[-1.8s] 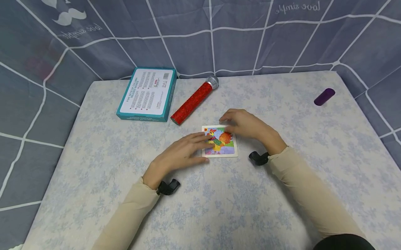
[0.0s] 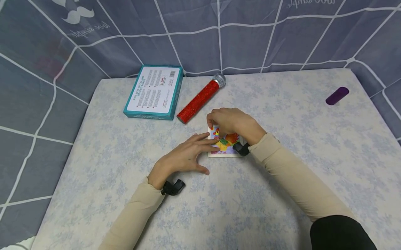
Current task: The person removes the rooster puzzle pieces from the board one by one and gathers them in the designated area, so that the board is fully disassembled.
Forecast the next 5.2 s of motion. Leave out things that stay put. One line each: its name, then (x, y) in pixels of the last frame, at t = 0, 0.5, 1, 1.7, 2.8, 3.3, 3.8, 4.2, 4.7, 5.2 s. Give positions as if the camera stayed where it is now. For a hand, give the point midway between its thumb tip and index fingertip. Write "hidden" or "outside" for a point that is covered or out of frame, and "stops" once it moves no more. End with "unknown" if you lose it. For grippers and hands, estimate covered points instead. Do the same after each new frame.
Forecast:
puzzle piece with sun and rooster head: (215, 131) (215, 131) (215, 130) (214, 130) (259, 126) stops
right hand: (215, 134) (214, 133) (212, 129) (214, 127) (257, 121) (256, 122) (249, 120) (228, 125) (226, 128) (223, 134)

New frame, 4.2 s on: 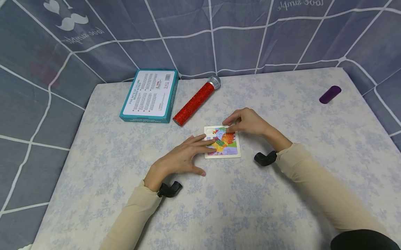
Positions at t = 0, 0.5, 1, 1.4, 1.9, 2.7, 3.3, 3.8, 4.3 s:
puzzle piece with blue sky and red comb: (221, 132) (220, 132) (220, 134) (221, 132) (248, 128) (266, 126) stops
right hand: (224, 127) (222, 129) (219, 136) (221, 130) (245, 123) (265, 121) (256, 119) (226, 132) (228, 135)

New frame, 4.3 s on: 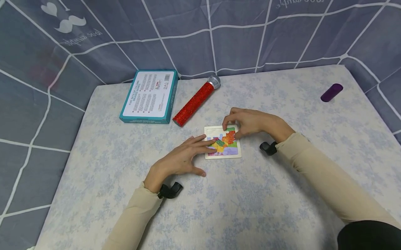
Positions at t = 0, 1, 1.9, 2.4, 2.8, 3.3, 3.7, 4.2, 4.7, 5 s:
green and red-orange corner puzzle piece: (231, 132) (231, 132) (231, 133) (236, 131) (260, 128) (283, 126) stops
right hand: (228, 135) (231, 135) (229, 133) (233, 125) (258, 120) (280, 118) (278, 120) (280, 121) (259, 118) (225, 135)

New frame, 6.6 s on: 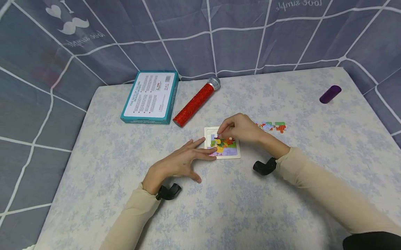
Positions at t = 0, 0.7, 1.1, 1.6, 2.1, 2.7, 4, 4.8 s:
blue, green and yellow edge puzzle piece: (216, 140) (254, 140) stops
puzzle piece with green and yellow rooster body: (222, 144) (222, 144) (222, 144) (222, 144) (222, 144) (221, 142) (241, 140) (269, 141)
right hand: (218, 136) (254, 135) (256, 136) (256, 137) (242, 133) (224, 140) (242, 135) (270, 136)

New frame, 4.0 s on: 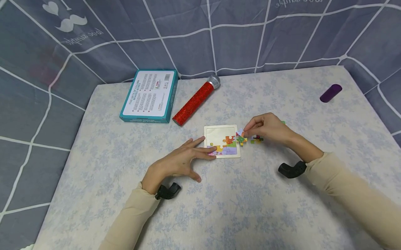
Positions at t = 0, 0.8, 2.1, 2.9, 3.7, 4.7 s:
puzzle piece with green and yellow rooster body: (241, 139) (270, 139) hidden hidden hidden hidden
puzzle piece with orange tail and grass: (230, 142) (230, 142) (230, 142) (229, 141) (230, 141) (254, 137)
right hand: (242, 133) (270, 135) (240, 133) (228, 140) (228, 140) (250, 134)

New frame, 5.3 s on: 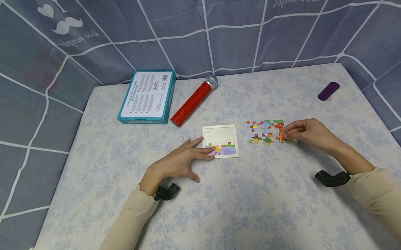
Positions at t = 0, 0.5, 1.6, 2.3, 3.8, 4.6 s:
lilac and pink corner puzzle piece: (211, 153) (211, 153) (211, 153) (210, 150) (254, 155) (255, 153)
right hand: (281, 134) (280, 135) (216, 148) (213, 149) (257, 152) (258, 150)

